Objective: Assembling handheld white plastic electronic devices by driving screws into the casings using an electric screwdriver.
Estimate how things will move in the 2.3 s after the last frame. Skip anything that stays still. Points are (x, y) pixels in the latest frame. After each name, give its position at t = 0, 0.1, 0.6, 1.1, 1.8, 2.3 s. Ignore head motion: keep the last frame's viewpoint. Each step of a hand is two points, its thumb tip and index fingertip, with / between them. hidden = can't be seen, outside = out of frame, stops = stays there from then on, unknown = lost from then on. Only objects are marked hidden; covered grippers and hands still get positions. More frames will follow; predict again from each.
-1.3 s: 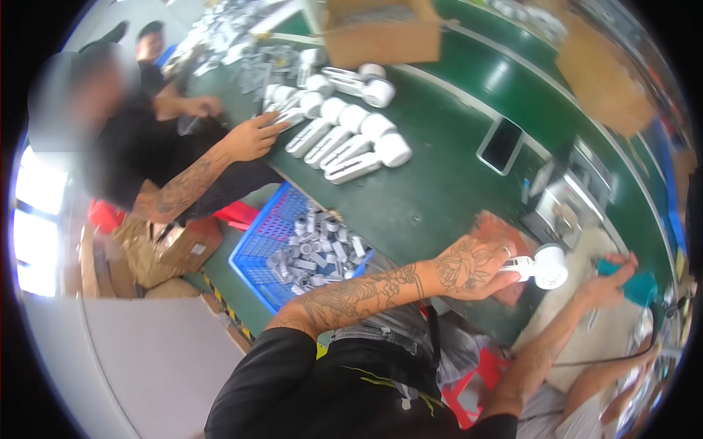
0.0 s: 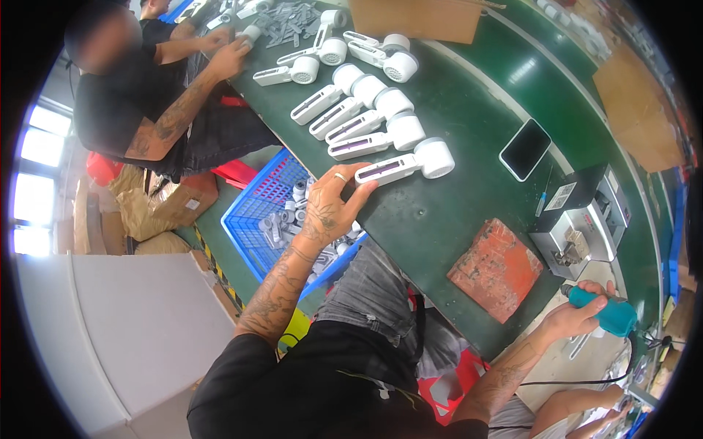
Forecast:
white handheld device: (413, 164) (415, 163) (415, 161) (415, 161) (415, 160) (399, 125)
white handheld device: (384, 139) (384, 139) (384, 139) (384, 139) (384, 137) (373, 108)
white handheld device: (375, 116) (375, 116) (375, 116) (375, 116) (374, 114) (360, 91)
white handheld device: (351, 105) (351, 105) (351, 105) (351, 105) (346, 104) (334, 86)
white handheld device: (331, 92) (331, 92) (331, 92) (331, 92) (331, 92) (312, 85)
left hand: (374, 188)/(366, 167) (374, 189)/(365, 170) (376, 198)/(363, 182) (380, 196)/(364, 183) (411, 173)/(372, 112) (398, 137)/(371, 94)
right hand: (606, 300)/(609, 283) (606, 300)/(608, 284) (607, 299)/(610, 282) (606, 297)/(609, 280) (603, 294)/(607, 280) (604, 291)/(595, 282)

